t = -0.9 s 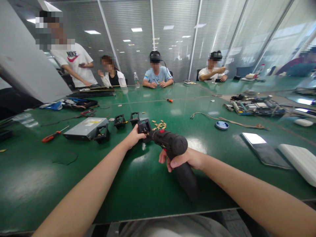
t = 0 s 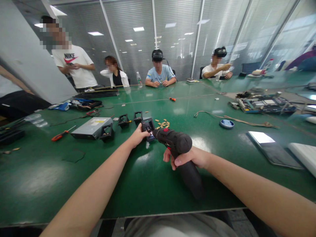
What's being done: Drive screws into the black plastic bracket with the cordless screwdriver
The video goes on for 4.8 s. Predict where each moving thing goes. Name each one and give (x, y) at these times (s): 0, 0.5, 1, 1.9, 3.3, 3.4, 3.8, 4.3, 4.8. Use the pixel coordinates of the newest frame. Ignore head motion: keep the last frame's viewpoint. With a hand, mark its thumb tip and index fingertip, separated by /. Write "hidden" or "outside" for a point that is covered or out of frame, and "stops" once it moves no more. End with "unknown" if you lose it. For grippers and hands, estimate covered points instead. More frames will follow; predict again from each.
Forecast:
right hand: (176, 166)/(167, 159) (176, 166)/(167, 160) (173, 166)/(167, 155) (177, 159)/(171, 149) (171, 161)/(170, 154) stops

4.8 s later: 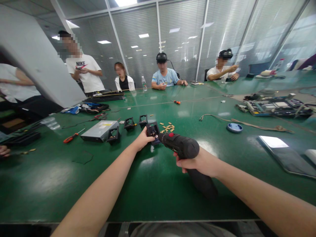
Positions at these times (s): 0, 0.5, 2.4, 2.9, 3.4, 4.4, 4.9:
black and red cordless screwdriver: (186, 148) (186, 150) hidden hidden (188, 141) (188, 129) (185, 135)
left hand: (156, 139)/(154, 128) (156, 139)/(154, 128) (158, 138)/(156, 132) (157, 135)/(153, 129) (155, 135)/(150, 129) (146, 119)/(149, 125) (147, 125)/(150, 127)
right hand: (178, 166)/(176, 158) (180, 174)/(171, 158) unknown

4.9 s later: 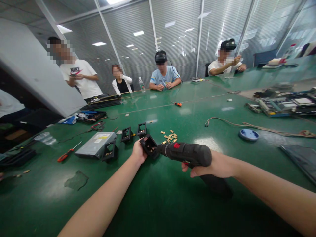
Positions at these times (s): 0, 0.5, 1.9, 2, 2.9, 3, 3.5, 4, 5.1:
black and red cordless screwdriver: (194, 156) (193, 166) (194, 161) (194, 163) (192, 168) (193, 167) stops
right hand: (192, 178)/(183, 168) (190, 189)/(171, 150) (190, 187)/(184, 176) (189, 188)/(183, 177) (187, 192)/(180, 177) stops

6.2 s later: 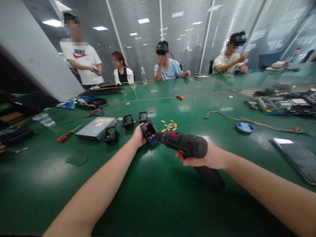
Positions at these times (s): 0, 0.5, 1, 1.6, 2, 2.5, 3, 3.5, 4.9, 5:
right hand: (184, 166)/(178, 156) (184, 167)/(172, 149) (184, 166)/(174, 152) (184, 165)/(177, 155) (185, 166)/(179, 156) (185, 166)/(178, 156) (184, 168)/(178, 155) stops

